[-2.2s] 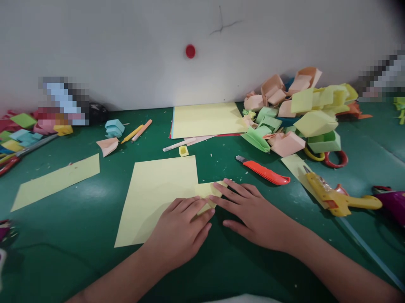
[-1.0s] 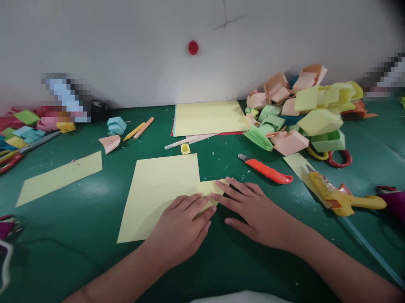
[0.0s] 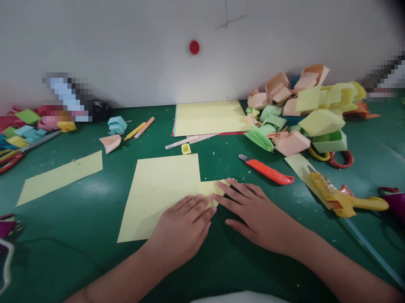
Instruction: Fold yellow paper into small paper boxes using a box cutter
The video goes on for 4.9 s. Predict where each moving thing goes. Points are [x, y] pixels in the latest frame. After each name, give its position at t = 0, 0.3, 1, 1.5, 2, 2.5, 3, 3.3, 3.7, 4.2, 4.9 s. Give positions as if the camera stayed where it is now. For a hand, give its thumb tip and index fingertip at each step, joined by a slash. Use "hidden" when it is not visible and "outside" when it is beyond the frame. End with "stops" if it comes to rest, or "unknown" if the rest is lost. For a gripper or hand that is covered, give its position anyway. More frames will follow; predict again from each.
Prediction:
yellow paper sheet with folded triangular flap: [168, 196] [168, 196] [168, 196] [168, 195] [170, 193] [169, 192] [169, 194] [170, 193] [169, 196] [187, 208] [210, 217]
orange box cutter: [267, 170] [267, 170] [267, 170] [267, 170] [267, 170] [267, 170] [267, 170] [267, 170] [267, 170] [272, 173] [296, 141]
left hand: [209, 221]/[216, 209] [209, 222]/[216, 210] [213, 229]/[215, 210] [212, 228]/[215, 208] [208, 224]/[214, 207] [198, 237]/[207, 225] [197, 236]/[209, 226] [195, 237]/[209, 227] [195, 242]/[211, 228] [227, 231]/[238, 207] [228, 183]/[235, 171]
right hand: [228, 219]/[212, 195] [228, 219]/[212, 195] [225, 234]/[211, 201] [226, 227]/[211, 199] [231, 207]/[218, 185] [234, 201]/[223, 181] [239, 197]/[231, 176] [237, 199]/[231, 176] [243, 193]/[239, 168] [275, 178]/[272, 162] [302, 158]/[291, 141]

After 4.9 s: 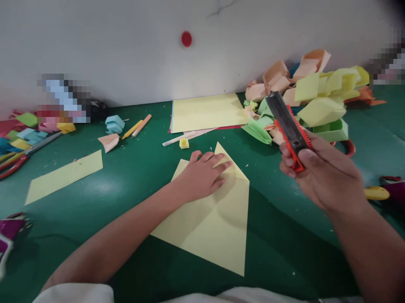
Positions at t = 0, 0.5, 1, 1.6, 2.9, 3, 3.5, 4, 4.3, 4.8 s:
yellow paper sheet with folded triangular flap: [208, 210] [213, 206] [215, 207] [250, 184] [245, 181] stops
orange box cutter: [289, 132] [299, 130] [275, 150] [254, 169] [251, 182] [251, 183] [249, 182] [250, 181] stops
left hand: [224, 178]/[232, 165] [226, 174]/[232, 157] [205, 172]/[207, 153] [198, 178]/[199, 173] [196, 210]/[212, 184] stops
right hand: [296, 150]/[285, 133] [301, 145]/[308, 146] unknown

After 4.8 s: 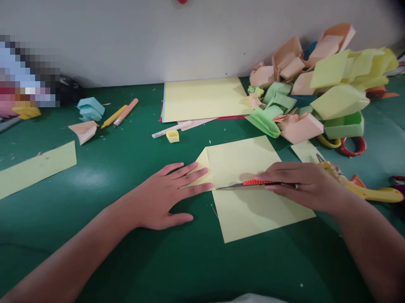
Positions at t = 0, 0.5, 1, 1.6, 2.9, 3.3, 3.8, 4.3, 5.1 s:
yellow paper sheet with folded triangular flap: [250, 183] [248, 178] [234, 177] [233, 178] [241, 183] [241, 182] [241, 184] [240, 184] [240, 181]
orange box cutter: [259, 183] [272, 171] [267, 164] [255, 164] [256, 157] [257, 167] stops
left hand: [191, 215]/[212, 186] [201, 219]/[215, 185] [199, 223]/[216, 200] [198, 235]/[216, 205] [185, 204]/[198, 190] [178, 197]/[196, 189] [173, 191]/[194, 188] [191, 220]/[207, 219] [164, 186]/[190, 185]
right hand: [270, 187]/[252, 176] [277, 177]/[267, 166] [270, 170]/[262, 159] [260, 169]/[253, 159] [266, 164]/[254, 151] [223, 216]/[209, 201] [221, 257]/[221, 260] [226, 273]/[214, 261] [222, 276]/[214, 253]

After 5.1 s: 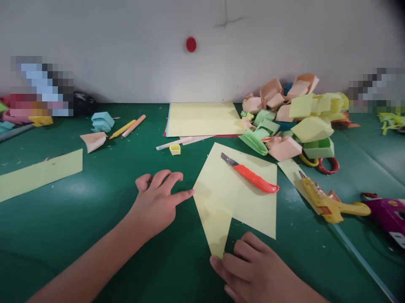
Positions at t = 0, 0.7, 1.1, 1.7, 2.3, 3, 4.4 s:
orange box cutter: [250, 175] [250, 175] [250, 175] [250, 175] [239, 167] [228, 205] [230, 209]
left hand: [166, 196]/[189, 196] [187, 217]/[191, 217] [207, 245]/[217, 237] [223, 263]/[234, 241] [204, 254]/[218, 241] [188, 231]/[198, 223] [181, 227]/[200, 223]
right hand: [218, 289]/[210, 265] [257, 287]/[250, 300] [264, 235]/[247, 218] [261, 207]/[245, 194] [248, 175]/[238, 157] [245, 214]/[225, 206] [246, 216]/[226, 209]

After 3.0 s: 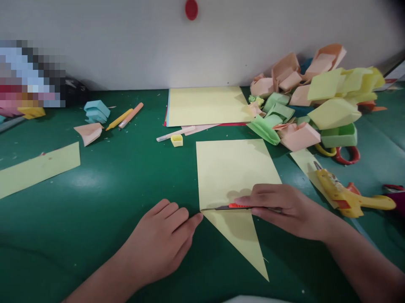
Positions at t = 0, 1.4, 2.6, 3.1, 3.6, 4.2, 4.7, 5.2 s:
orange box cutter: [243, 206] [245, 210] [253, 210] [255, 213] [256, 215] [262, 213] [261, 211] [264, 211]
left hand: [193, 226]/[203, 217] [186, 221]/[205, 216] [183, 219]/[205, 215] [198, 214]/[205, 206] [216, 214]/[214, 181] [216, 213]/[214, 181] [206, 210]/[206, 209] [206, 210]/[206, 209]
right hand: [255, 209]/[233, 200] [255, 211]/[233, 203] [262, 210]/[238, 203] [263, 210]/[238, 204] [263, 212]/[238, 206] [268, 212]/[242, 206] stops

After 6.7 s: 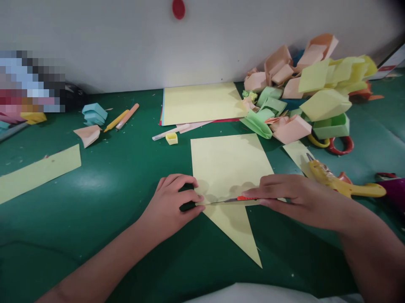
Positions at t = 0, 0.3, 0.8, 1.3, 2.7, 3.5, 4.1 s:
orange box cutter: [251, 199] [251, 199] [255, 198] [257, 199] [260, 198] [266, 198] [271, 197]
right hand: [263, 201]/[239, 194] [264, 201]/[240, 194] [268, 200]/[245, 193] [268, 200]/[244, 195] [271, 199]/[248, 194] [276, 198]/[253, 193] [282, 201]/[260, 194]

